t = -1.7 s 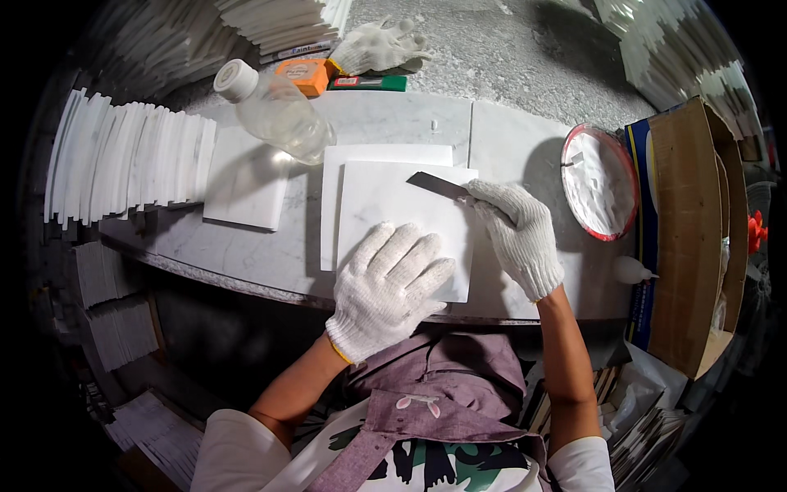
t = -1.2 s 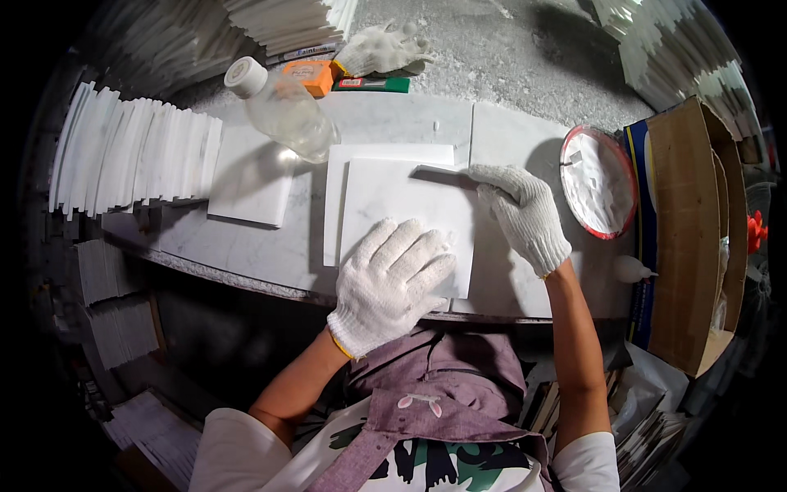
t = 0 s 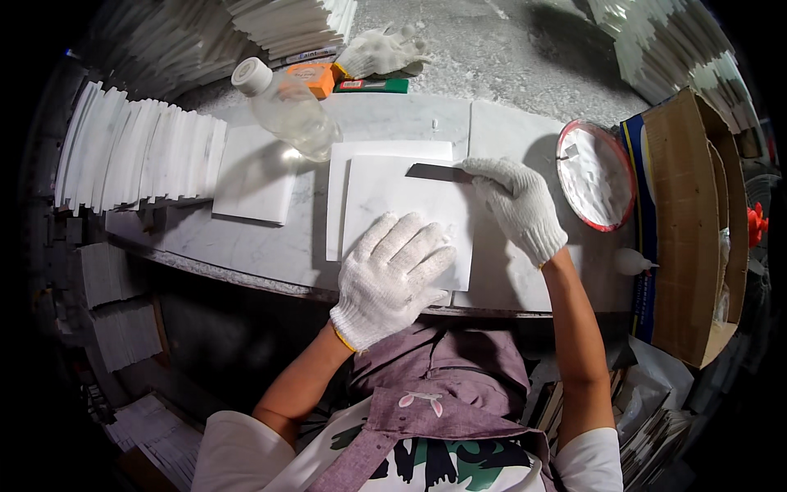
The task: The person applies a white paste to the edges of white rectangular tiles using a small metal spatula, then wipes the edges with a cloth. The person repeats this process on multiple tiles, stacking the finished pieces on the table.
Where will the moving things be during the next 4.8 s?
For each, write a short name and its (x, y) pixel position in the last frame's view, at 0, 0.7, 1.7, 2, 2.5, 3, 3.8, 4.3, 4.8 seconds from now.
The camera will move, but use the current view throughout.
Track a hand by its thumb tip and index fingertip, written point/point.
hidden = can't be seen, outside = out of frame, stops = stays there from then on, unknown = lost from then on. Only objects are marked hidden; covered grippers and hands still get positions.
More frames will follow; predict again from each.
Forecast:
flat metal scraper blade: (438, 173) (432, 194) (449, 195) (517, 199) (523, 243) (533, 283) (522, 297) (513, 307) (517, 298)
flat metal scraper blade: (568, 153) (568, 153) (568, 153) (568, 153) (568, 153) (561, 198) (539, 276) (530, 289) (527, 280)
left hand: (440, 292)/(447, 253) (435, 292)/(447, 251) (439, 289)/(449, 243) (466, 278)/(458, 226) (536, 299)/(534, 291) (521, 313)/(514, 317) (504, 322)/(504, 317) (504, 317)/(503, 317) (503, 315)/(500, 311)
right hand: (483, 181)/(471, 165) (477, 190)/(464, 179) (491, 203)/(482, 187) (541, 240)/(541, 211) (536, 295)/(554, 259) (580, 186)/(592, 156) (565, 279)/(583, 261) (532, 317)/(542, 292) (526, 314)/(529, 289)

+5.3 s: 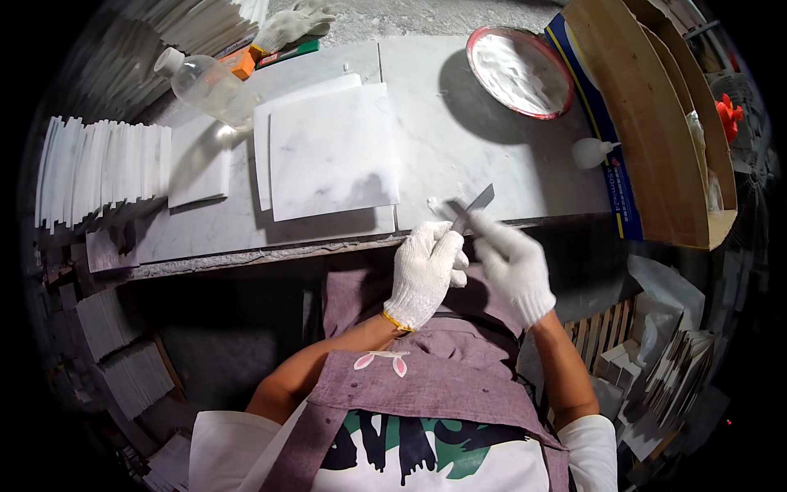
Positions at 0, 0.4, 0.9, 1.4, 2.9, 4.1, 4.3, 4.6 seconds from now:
flat metal scraper blade: (476, 205) (476, 205) (473, 210) (470, 212) (469, 210) (479, 214) (485, 208) (498, 204)
flat metal scraper blade: (460, 213) (458, 216) (482, 200) (494, 194) (492, 191) (496, 199) (473, 225) (507, 222)
left hand: (456, 236)/(455, 237) (456, 233)/(455, 232) (454, 231)/(455, 231) (452, 230)/(452, 226) (451, 220)/(455, 220) (460, 240)/(470, 222) (462, 237)/(467, 220) (471, 235)/(468, 218)
right hand: (477, 248)/(472, 219) (485, 243)/(478, 218) (496, 234)/(491, 208) (501, 231)/(495, 208) (485, 233)/(489, 205) (503, 241)/(502, 211) (493, 255)/(493, 222) (515, 234)/(530, 204)

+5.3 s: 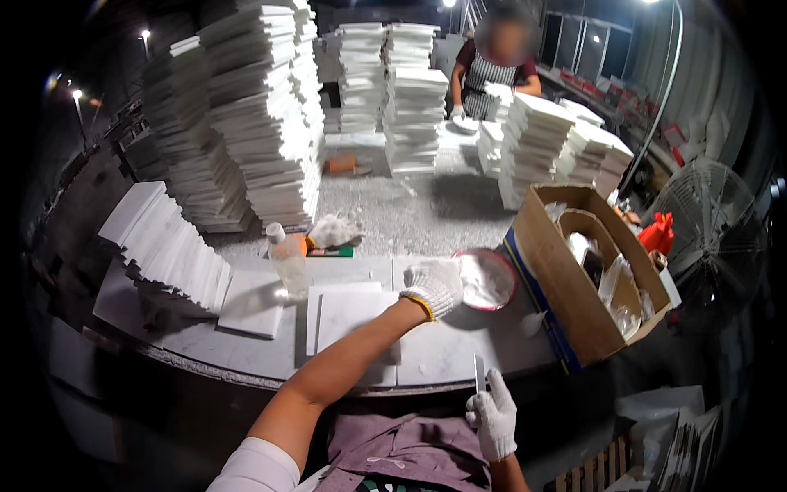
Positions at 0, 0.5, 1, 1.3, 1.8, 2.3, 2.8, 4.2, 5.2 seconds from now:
flat metal scraper blade: (480, 373) (498, 376) (518, 379) (492, 368) (414, 303) (402, 294) (399, 309) (390, 337) (280, 389)
left hand: (459, 282)/(451, 279) (444, 282)/(425, 254) (453, 427)/(469, 399) (410, 408)/(402, 411) (392, 413)/(388, 410) (105, 286)/(95, 287) (325, 426)/(321, 408) (321, 437)/(317, 428) (326, 440)/(316, 432)
right hand: (481, 394)/(492, 372) (493, 398)/(506, 375) (503, 398)/(511, 373) (482, 391)/(478, 386) (427, 306)/(417, 297) (417, 297)/(410, 291) (415, 311)/(404, 303) (410, 342)/(401, 335) (306, 404)/(289, 378)

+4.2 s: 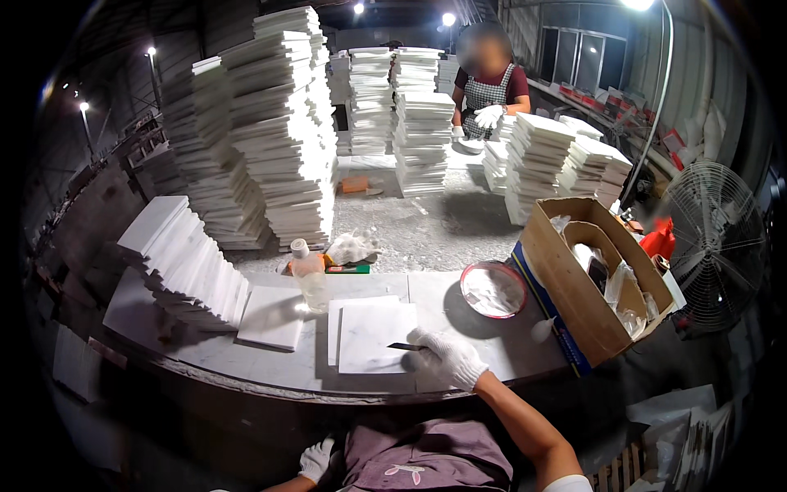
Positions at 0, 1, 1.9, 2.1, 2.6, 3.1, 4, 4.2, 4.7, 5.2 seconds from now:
flat metal scraper blade: (405, 347) (301, 398) (454, 356) (468, 350) (461, 355) (459, 355) (464, 343) (464, 339) (463, 342) (471, 353)
left hand: (333, 451)/(329, 443) (338, 453)/(328, 446) (336, 456)/(327, 449) (347, 457)/(332, 442) (345, 457)/(332, 442) (341, 456)/(332, 444) (339, 458)/(327, 452) (336, 453)/(321, 445) (338, 456)/(329, 451) (335, 469)/(330, 470)
right hand: (423, 351)/(415, 345) (327, 412)/(309, 388) (451, 372)/(448, 365) (465, 365)/(464, 358) (460, 364)/(460, 357) (457, 366)/(459, 358) (468, 354)/(464, 346) (465, 349)/(463, 344) (465, 350)/(464, 343) (471, 360)/(468, 357)

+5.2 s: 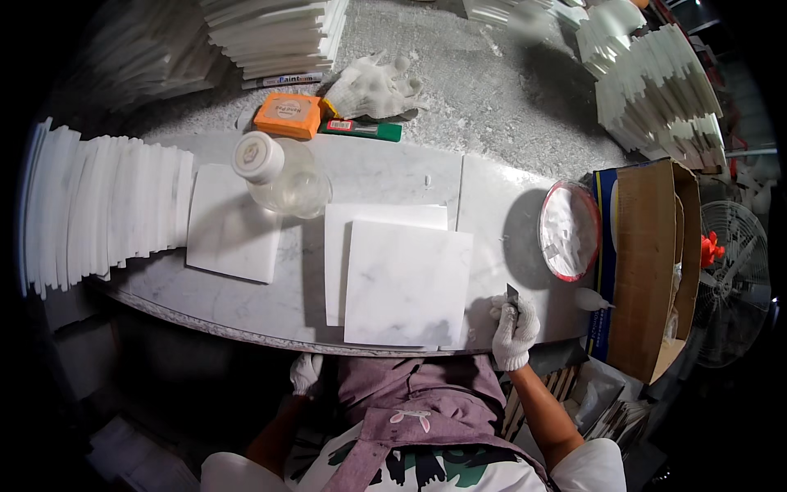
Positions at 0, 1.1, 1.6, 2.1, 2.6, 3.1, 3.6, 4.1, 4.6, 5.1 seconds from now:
flat metal scraper blade: (512, 296) (510, 263) (495, 242) (498, 243) (515, 256) (495, 306) (524, 348) (524, 337) (517, 309) (517, 308)
left hand: (318, 355)/(312, 352) (323, 328)/(319, 321) (324, 294)/(311, 293) (317, 311)/(306, 308) (382, 357)/(367, 351) (412, 368)/(416, 354) (416, 386)/(414, 371) (421, 389)/(430, 377) (428, 378)/(422, 368) (428, 379)/(424, 367)
right hand: (509, 306)/(507, 299) (504, 279)/(507, 268) (500, 264)/(504, 257) (499, 265)/(504, 256) (514, 279)/(512, 270) (490, 329)/(480, 318) (508, 361)/(502, 351) (510, 354)/(506, 341) (507, 327)/(499, 319) (508, 326)/(500, 318)

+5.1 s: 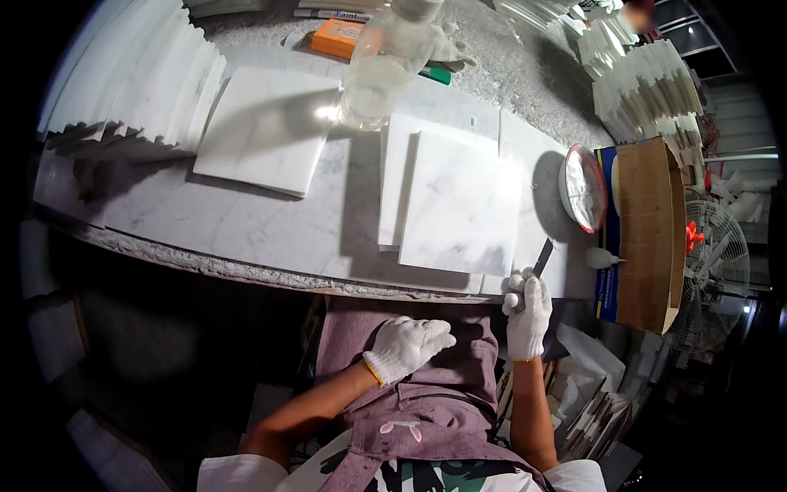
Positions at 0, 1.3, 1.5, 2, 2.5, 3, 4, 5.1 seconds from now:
flat metal scraper blade: (542, 258) (601, 231) (607, 227) (600, 224) stops
clear plastic bottle with white cap: (386, 61) (386, 61) (386, 61) (386, 61) (386, 61) (386, 61) (402, 82) (373, 41)
spare white work glove with yellow cuff: (450, 49) (450, 49) (450, 49) (450, 49) (450, 49) (450, 49) (434, 43) (582, 376)
left hand: (453, 341)/(443, 331) (439, 336)/(430, 327) (440, 335)/(430, 327) (438, 332)/(429, 324) (448, 340)/(431, 332) (394, 128)/(320, 63) (420, 114)/(353, 68) (392, 80)/(347, 25)
right hand: (534, 276)/(525, 271) (610, 254)/(616, 242) (619, 234)/(619, 225) (612, 227)/(620, 213) (543, 260)/(537, 262) (508, 106)/(501, 97) (447, 35)/(457, 35) (604, 353)/(594, 334)

